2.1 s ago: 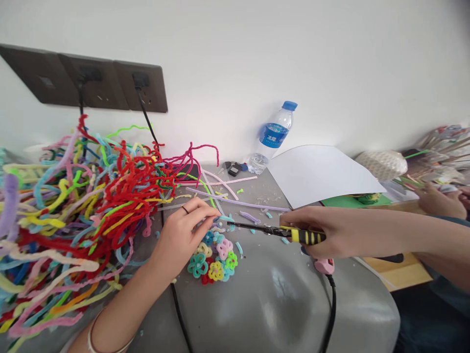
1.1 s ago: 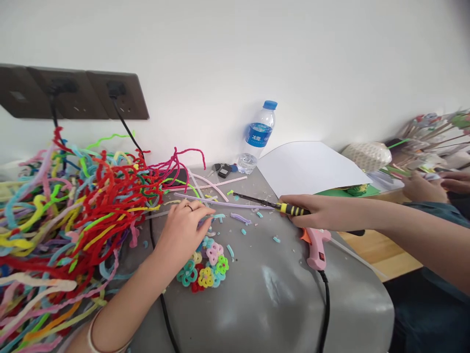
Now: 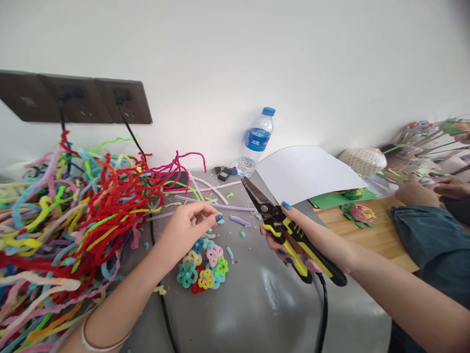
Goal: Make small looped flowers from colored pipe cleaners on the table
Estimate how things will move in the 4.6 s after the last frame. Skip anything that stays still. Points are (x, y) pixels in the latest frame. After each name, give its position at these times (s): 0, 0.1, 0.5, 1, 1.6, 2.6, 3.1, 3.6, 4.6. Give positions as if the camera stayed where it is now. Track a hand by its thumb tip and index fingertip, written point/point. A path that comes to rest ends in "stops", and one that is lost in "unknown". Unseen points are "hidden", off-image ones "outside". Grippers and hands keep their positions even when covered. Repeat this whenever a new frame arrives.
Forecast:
black and yellow cutters: (283, 227) (279, 229) (274, 227) (265, 205) (236, 195) stops
short light blue pipe cleaner piece: (219, 217) (220, 219) (219, 220) (218, 220) (218, 220) (228, 233) (230, 236) (230, 237) (227, 240)
left hand: (217, 217)/(217, 221) (217, 220)/(218, 224) (215, 222)/(217, 225) (214, 222)/(215, 225) (214, 223)/(213, 226) (224, 231)/(223, 237) (224, 233)/(227, 238) (222, 233)/(227, 239) (222, 239)/(221, 245)
right hand: (273, 210)/(267, 235) (269, 213)/(261, 236) (267, 209)/(257, 232) (242, 180)/(253, 194) (228, 178)/(235, 182) (234, 234)/(234, 236) (233, 236)/(233, 239) (234, 237)/(233, 240) (244, 234)/(242, 234)

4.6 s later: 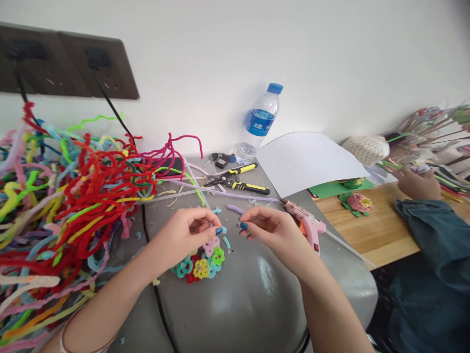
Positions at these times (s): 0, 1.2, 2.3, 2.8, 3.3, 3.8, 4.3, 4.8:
pink hot glue gun: (308, 223) (308, 223) (308, 223) (309, 222) (327, 230) (343, 232) (380, 237) (313, 265)
right hand: (242, 224)/(240, 224) (232, 235)/(232, 225) (241, 229)/(236, 224) (306, 233)/(310, 246) (316, 245)/(318, 254) (323, 244)/(319, 250) (352, 245)/(335, 240) (315, 288)/(287, 304)

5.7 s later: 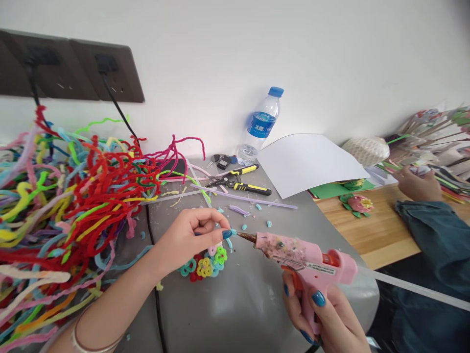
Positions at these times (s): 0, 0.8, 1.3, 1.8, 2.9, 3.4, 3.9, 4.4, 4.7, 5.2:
pink hot glue gun: (307, 262) (330, 240) (327, 244) (323, 228) (317, 228) stops
short light blue pipe cleaner piece: (233, 232) (230, 228) (229, 228) (227, 224) (225, 221) (225, 222) (227, 226) (228, 231) stops
short light blue pipe cleaner piece: (245, 227) (245, 227) (245, 227) (245, 227) (240, 225) (246, 226) (256, 228) (271, 231) (273, 230) (269, 237)
left hand: (227, 230)/(226, 234) (225, 227)/(222, 231) (223, 227)/(221, 231) (221, 224)/(219, 229) (219, 220)/(217, 225) (218, 220)/(216, 226) (221, 226)/(219, 230) (225, 230)/(221, 235) stops
right hand: (312, 288)/(309, 327) (337, 253)/(303, 256) (327, 243)/(316, 263) (319, 232)/(329, 256) (247, 228)/(245, 231) (244, 234)/(239, 238) (278, 243)/(271, 236) (275, 226)/(264, 223) (276, 228)/(269, 223) (271, 234)/(269, 233)

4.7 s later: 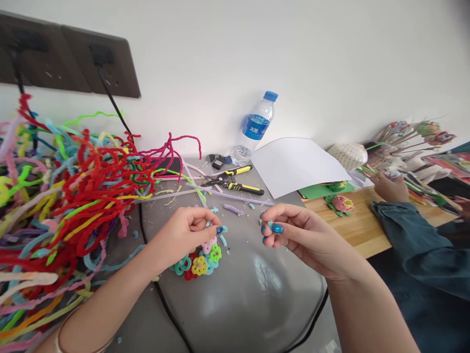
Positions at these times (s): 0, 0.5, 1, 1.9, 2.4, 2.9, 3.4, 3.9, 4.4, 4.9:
short light blue pipe cleaner piece: (224, 228) (224, 228) (225, 228) (227, 237) (227, 240) (227, 240) (226, 234) stops
short light blue pipe cleaner piece: (269, 226) (266, 232) (270, 226) (233, 238) (229, 240) (228, 241) (229, 232) stops
left hand: (222, 228)/(217, 234) (223, 227)/(217, 233) (223, 228)/(216, 233) (221, 237)/(219, 242) (223, 240)/(219, 245) (222, 240)/(219, 245) (220, 235)/(219, 239) stops
right hand: (271, 225)/(264, 220) (266, 231)/(264, 230) (268, 225)/(269, 230) (239, 233)/(235, 240) (237, 235)/(233, 243) (236, 236)/(234, 244) (241, 226)/(240, 232) (235, 230)/(235, 237) stops

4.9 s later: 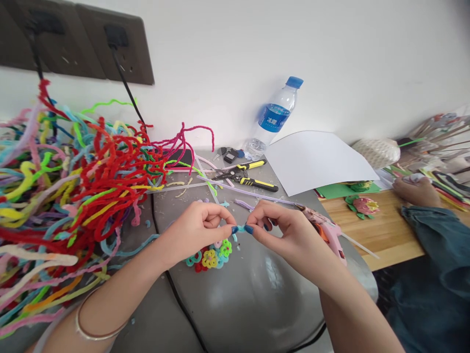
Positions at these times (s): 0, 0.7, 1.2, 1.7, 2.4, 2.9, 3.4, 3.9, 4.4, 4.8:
left hand: (234, 228)/(232, 234) (233, 226)/(231, 231) (234, 221)/(232, 225) (235, 222)/(233, 226) (235, 224)/(232, 228) (234, 223)/(233, 227) (236, 220)/(232, 226) stops
right hand: (251, 225)/(251, 234) (248, 224)/(248, 232) (252, 220)/(252, 229) (248, 221)/(248, 230) (248, 224)/(248, 233) (248, 222)/(248, 232) (247, 220)/(246, 228) stops

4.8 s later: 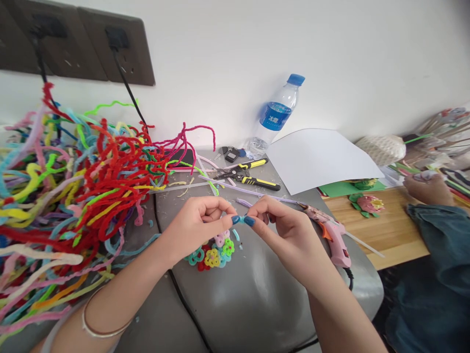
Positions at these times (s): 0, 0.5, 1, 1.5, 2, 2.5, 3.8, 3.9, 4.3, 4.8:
right hand: (248, 216)/(248, 224) (248, 217)/(249, 226) (248, 216)/(248, 223) (248, 215)/(249, 223) (254, 208)/(250, 216) (249, 216)/(248, 223) stops

